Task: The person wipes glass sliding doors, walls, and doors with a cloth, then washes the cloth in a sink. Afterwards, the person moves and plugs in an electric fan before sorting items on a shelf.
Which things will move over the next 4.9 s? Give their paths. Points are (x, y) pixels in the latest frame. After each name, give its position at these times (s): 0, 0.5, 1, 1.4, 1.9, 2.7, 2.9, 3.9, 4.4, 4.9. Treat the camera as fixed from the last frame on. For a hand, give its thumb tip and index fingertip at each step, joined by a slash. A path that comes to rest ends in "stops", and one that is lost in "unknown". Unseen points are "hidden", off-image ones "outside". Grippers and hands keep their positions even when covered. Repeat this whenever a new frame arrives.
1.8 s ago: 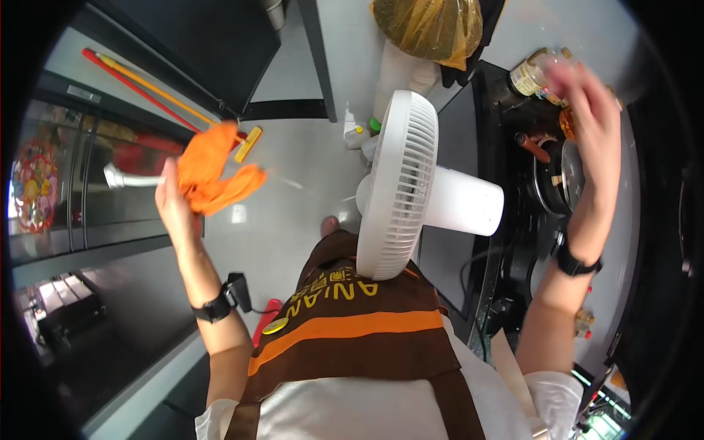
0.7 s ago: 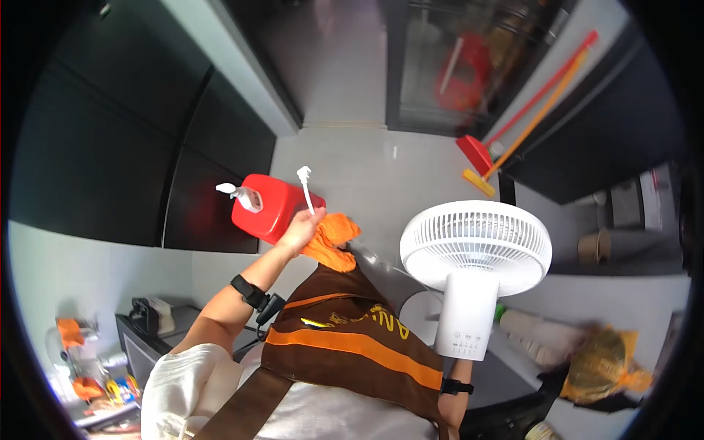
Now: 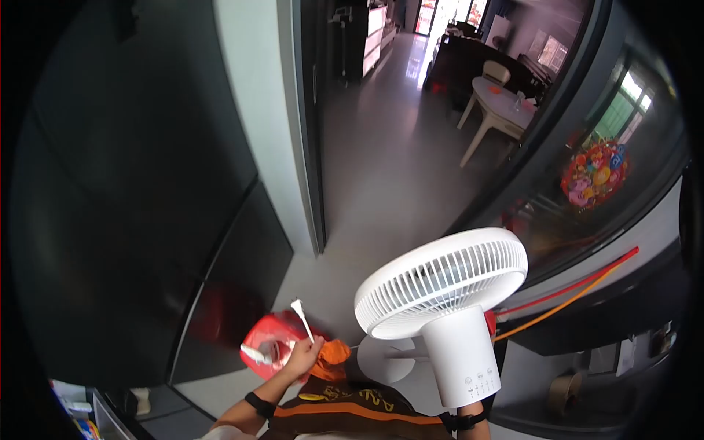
white pedestal fan: (445, 308) (402, 171) (405, 123) (419, 118) (417, 123) (442, 108) (423, 104) (344, 108) stops
white power plug with cord: (298, 308) (331, 234) (350, 158) (357, 114) (357, 92) hidden hidden (354, 71) (318, 63) (272, 53)
orange cloth: (331, 359) (352, 288) (353, 205) (358, 160) (347, 129) (392, 111) (401, 108) (335, 86) (311, 77) (277, 61)
left hand: (322, 336)/(322, 344) (342, 271)/(340, 278) (346, 194)/(343, 202) (355, 144)/(353, 152) (349, 117)/(349, 123) (422, 123)/(417, 126) (412, 117)/(408, 120) (345, 83)/(342, 85) (315, 76)/(315, 81) (279, 59)/(278, 67)
right hand: (460, 355)/(461, 354) (426, 214)/(427, 213) (411, 153)/(413, 154) (405, 137)/(407, 137) (416, 125)/(421, 126) (425, 106)/(428, 111) (401, 97)/(410, 101) (319, 105)/(322, 109) (311, 76)/(316, 80) (263, 58)/(267, 60)

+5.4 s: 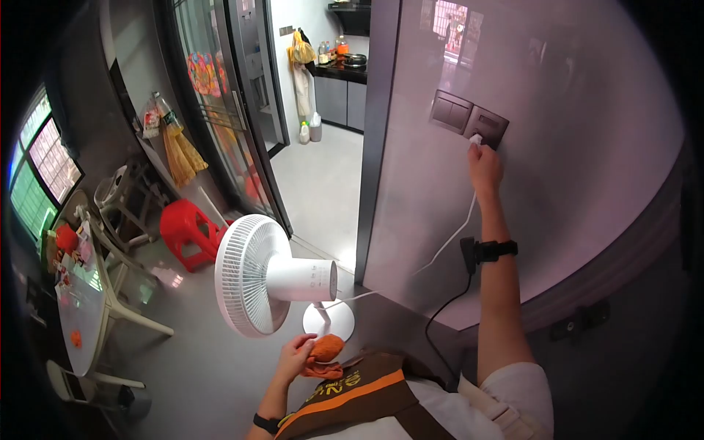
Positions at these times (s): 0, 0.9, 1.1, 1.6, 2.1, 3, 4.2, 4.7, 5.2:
white power plug with cord: (476, 141) (493, 128) (494, 126) hidden hidden (224, 68) hidden hidden hidden
orange cloth: (323, 355) (291, 378) (280, 381) (209, 361) (164, 307) (202, 190) (261, 174) (234, 206) (167, 240)
white spray bottle: (405, 151) (405, 151) (405, 151) (405, 151) (405, 151) (405, 151) (405, 145) (343, 167) hidden
left hand: (314, 340)/(318, 336) (273, 360)/(275, 358) (263, 363)/(266, 361) (198, 354)/(203, 355) (157, 304)/(160, 305) (203, 177)/(206, 179) (261, 167)/(267, 170) (231, 196)/(228, 201) (161, 239)/(161, 242)
right hand: (474, 141)/(477, 152) (482, 135)/(488, 133) (482, 139)/(489, 135) (335, 138)/(350, 119) (178, 178)/(176, 167) (217, 122)/(223, 115) (404, 145)/(406, 149) (341, 170)/(347, 164) (249, 202)/(251, 201)

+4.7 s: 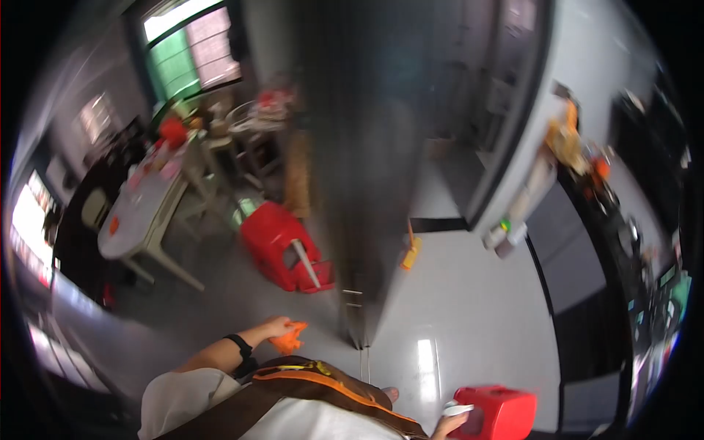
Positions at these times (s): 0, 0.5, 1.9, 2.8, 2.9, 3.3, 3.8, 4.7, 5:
orange cloth: (289, 338) (193, 296) (196, 154) (295, 80) (303, 87) (296, 77) stops
white spray bottle: (455, 410) hidden (213, 145) (265, 69) (276, 69) (297, 77) (274, 52) stops
left hand: (294, 326)/(290, 323) (185, 291)/(186, 291) (191, 149)/(197, 149) (296, 73)/(300, 74) (301, 81)/(306, 82) (283, 41)/(283, 38) (307, 17)/(314, 10) (309, 18)/(319, 16) (311, 18)/(320, 18)
right hand: (454, 405)/(467, 404) (306, 357)/(314, 352) (217, 147)/(226, 142) (272, 71)/(277, 67) (283, 70)/(288, 65) (306, 74)/(313, 74) (267, 64)/(269, 56) (300, 19)/(305, 13) (289, 1)/outside

